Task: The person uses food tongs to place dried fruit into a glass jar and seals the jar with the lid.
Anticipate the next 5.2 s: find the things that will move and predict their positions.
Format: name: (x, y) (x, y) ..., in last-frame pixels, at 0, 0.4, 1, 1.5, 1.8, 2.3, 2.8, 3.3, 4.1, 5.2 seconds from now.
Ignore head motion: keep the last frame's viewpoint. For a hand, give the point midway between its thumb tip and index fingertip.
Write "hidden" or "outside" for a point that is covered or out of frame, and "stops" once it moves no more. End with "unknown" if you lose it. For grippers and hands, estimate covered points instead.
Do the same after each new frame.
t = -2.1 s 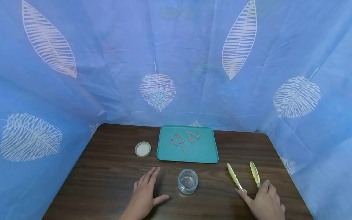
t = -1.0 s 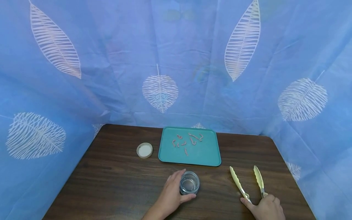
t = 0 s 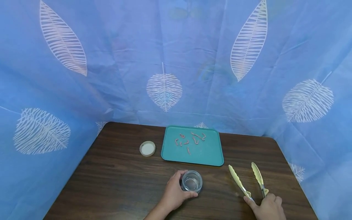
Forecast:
yellow-tipped metal tongs: (255, 191) (249, 180) (222, 171) (209, 165) (206, 163) (206, 163) (206, 164) (210, 167) (218, 183) (225, 190)
short straight dried fruit strip: (188, 150) (188, 150) (188, 150) (188, 150) (188, 150) (185, 150) (186, 150) (187, 150) (191, 162) (191, 186)
right hand: (257, 200) (254, 186) (228, 176) (215, 169) (211, 168) (212, 168) (213, 168) (216, 171) (227, 190) (233, 196)

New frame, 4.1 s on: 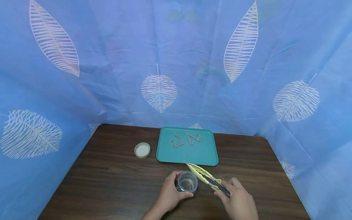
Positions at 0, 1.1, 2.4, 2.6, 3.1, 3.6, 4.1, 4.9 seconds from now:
yellow-tipped metal tongs: (213, 183) (220, 189) (223, 159) (222, 158) (216, 155) (208, 155) (206, 154) (205, 156)
short straight dried fruit strip: (186, 163) (186, 186) stops
right hand: (222, 189) (228, 195) (230, 165) (229, 164) (222, 159) (215, 159) (213, 159) (212, 160)

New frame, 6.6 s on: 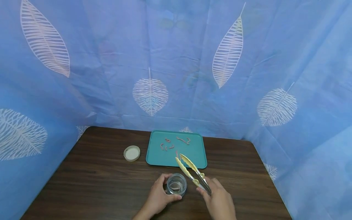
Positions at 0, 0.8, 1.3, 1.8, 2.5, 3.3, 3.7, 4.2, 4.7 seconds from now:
yellow-tipped metal tongs: (199, 178) (199, 196) (199, 200) (202, 196) (207, 184) (205, 171) (204, 165) (204, 161) (202, 158)
hooked dried fruit strip: (178, 155) (174, 170) (174, 178) (175, 181) (177, 186) hidden hidden hidden hidden
right hand: (204, 184) (206, 200) (205, 206) (209, 201) (214, 190) (211, 174) (211, 169) (211, 166) (209, 164)

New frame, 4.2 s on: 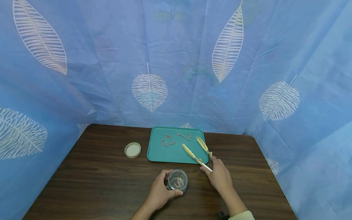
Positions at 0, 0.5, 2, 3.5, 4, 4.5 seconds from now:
yellow-tipped metal tongs: (205, 157) (203, 155) (202, 153) (204, 176) (202, 184) (201, 193)
wavy dried fruit strip: (189, 137) (189, 137) (191, 137) (188, 152) (184, 156) (180, 166)
right hand: (212, 162) (210, 160) (209, 157) (211, 182) (209, 190) (210, 200)

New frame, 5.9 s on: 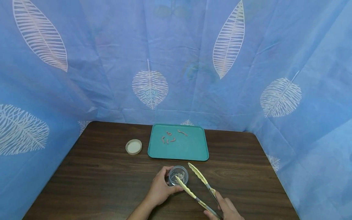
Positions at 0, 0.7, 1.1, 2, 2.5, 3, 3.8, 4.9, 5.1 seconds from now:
yellow-tipped metal tongs: (206, 196) (211, 187) (211, 174) (203, 158) (198, 153) (194, 150) (188, 150) (193, 155) (191, 155)
right hand: (213, 201) (217, 191) (217, 179) (209, 164) (205, 157) (201, 155) (195, 155) (201, 160) (199, 160)

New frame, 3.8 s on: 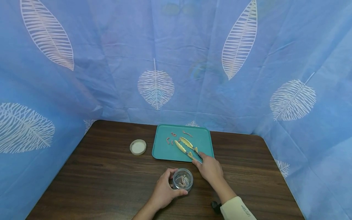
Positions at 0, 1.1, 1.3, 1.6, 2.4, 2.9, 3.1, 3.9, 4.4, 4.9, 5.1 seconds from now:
yellow-tipped metal tongs: (193, 152) (199, 157) (196, 158) (193, 157) (200, 161) (206, 174) (209, 179) (212, 194) (213, 196) (217, 183) (218, 177)
small curved dried fruit strip: (179, 144) (179, 144) (179, 144) (179, 146) (184, 147) (185, 155) (187, 160) (188, 177) hidden hidden hidden
right hand: (201, 157) (207, 163) (204, 163) (201, 162) (208, 167) (213, 180) (217, 186) (222, 204) (222, 203) (227, 190) (226, 185)

